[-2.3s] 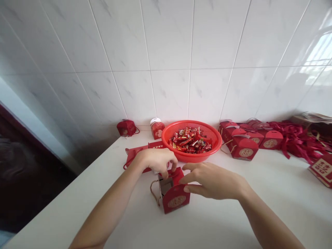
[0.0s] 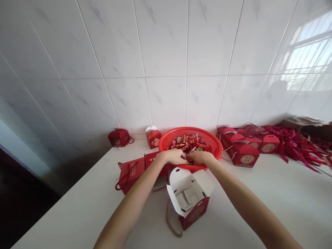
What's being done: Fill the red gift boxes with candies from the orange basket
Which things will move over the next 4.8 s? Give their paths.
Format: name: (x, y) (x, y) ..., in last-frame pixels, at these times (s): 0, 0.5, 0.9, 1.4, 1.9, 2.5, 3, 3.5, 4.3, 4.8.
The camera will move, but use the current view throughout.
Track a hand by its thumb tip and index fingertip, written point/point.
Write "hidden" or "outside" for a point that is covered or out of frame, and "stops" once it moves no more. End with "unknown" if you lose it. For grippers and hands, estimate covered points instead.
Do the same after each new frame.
handful of wrapped candies: hidden hidden (185, 142) (184, 139) (186, 143) (186, 144) (186, 147) (185, 144) (186, 148) (187, 151)
left hand: (187, 165)/(185, 168) (185, 167)/(188, 162) (188, 147)/(187, 138) (187, 144)/(184, 133) (189, 148)/(190, 136) (191, 149)/(192, 138) (190, 143)/(188, 146) (188, 148)/(187, 137) (185, 167)/(184, 163) (190, 151)/(187, 154)
right hand: (193, 164)/(187, 161) (194, 158)/(191, 157) (193, 141)/(192, 139) (202, 133)/(200, 136) (197, 138)/(200, 137) (196, 139)/(200, 137) (194, 139)/(196, 140) (196, 139)/(195, 139) (196, 137)/(198, 141) (196, 136)/(199, 140)

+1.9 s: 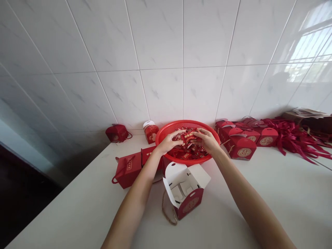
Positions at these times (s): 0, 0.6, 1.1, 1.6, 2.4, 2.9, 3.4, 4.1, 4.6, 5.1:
handful of wrapped candies: (181, 137) (180, 138) (180, 141) (180, 138) (181, 142) (182, 145) (180, 139) (177, 136) (177, 166) (171, 203)
handful of wrapped candies: (196, 138) (197, 137) (195, 139) (196, 138) (197, 137) (198, 137) (198, 138) (197, 138) (193, 135) (179, 176)
left hand: (184, 143)/(187, 131) (187, 143)/(188, 132) (186, 138)/(184, 140) (184, 143)/(183, 131) (181, 161)/(180, 157) (186, 145)/(183, 148) (187, 135)/(185, 138) (182, 133)/(180, 134) (185, 160)/(183, 167) (168, 167)/(169, 165)
right hand: (192, 133)/(196, 131) (192, 134)/(196, 131) (190, 133)/(192, 134) (191, 133)/(191, 133) (191, 132)/(194, 135) (192, 131)/(195, 135) (192, 131)/(193, 132) (192, 132)/(193, 132) (189, 131)/(190, 130) (181, 172)/(173, 168)

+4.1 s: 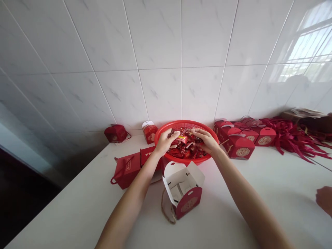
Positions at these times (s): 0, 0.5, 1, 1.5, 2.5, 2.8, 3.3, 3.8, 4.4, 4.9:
red gift box with rope handle: (183, 192) (183, 192) (184, 193) (184, 195) (184, 197) (183, 197) (184, 196) (191, 189) (226, 171) (273, 142)
handful of wrapped candies: (175, 136) (175, 166) (170, 203) (170, 203) hidden hidden hidden hidden hidden hidden
handful of wrapped candies: (196, 138) (192, 136) (178, 177) (179, 193) hidden hidden hidden hidden hidden hidden
left hand: (181, 133)/(179, 134) (184, 161)/(181, 167) (167, 168)/(168, 165) (166, 183)/(168, 176) (175, 191)/(172, 179) (183, 189)/(169, 194) (182, 202)/(175, 189) (191, 192)/(192, 179) (186, 166)/(188, 158) (185, 172)/(188, 156)
right hand: (191, 132)/(192, 132) (188, 131)/(189, 130) (180, 172)/(172, 169) (172, 172)/(171, 172) (191, 217)/(190, 196) (188, 190)/(194, 185) (183, 201)/(182, 180) (184, 198)/(189, 177) (227, 169)/(223, 155) (263, 136)/(275, 129)

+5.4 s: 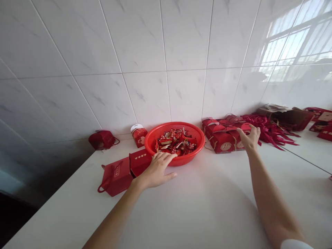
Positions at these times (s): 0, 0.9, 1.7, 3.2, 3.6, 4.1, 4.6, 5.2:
red gift box with gold emblem: (140, 163) (144, 168) (146, 173) (169, 188) (169, 190) (171, 186) stops
left hand: (175, 173)/(178, 157) (144, 180)/(148, 151) (144, 168)/(136, 179) (156, 198)/(157, 174) (151, 204)/(156, 176) (156, 194)/(159, 172) (170, 155)/(168, 156) (167, 160)/(170, 157)
right hand: (238, 126)/(246, 122) (164, 157)/(161, 147) (157, 184)/(157, 181) (183, 176)/(194, 174) (183, 181)/(198, 176) (184, 171)/(197, 169) (180, 145)/(183, 146) (181, 156)/(177, 144)

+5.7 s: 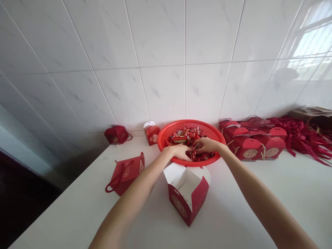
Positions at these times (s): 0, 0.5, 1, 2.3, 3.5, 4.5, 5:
bunch of red wrapped candies: hidden (195, 147) (198, 142) (198, 140) (192, 139) (202, 137) (206, 132)
right hand: (195, 153)/(192, 148) (195, 149)/(197, 149) (194, 142)/(199, 145) (193, 140)/(199, 143) (187, 144)/(187, 138) (199, 135)/(205, 134) (202, 131)/(204, 130)

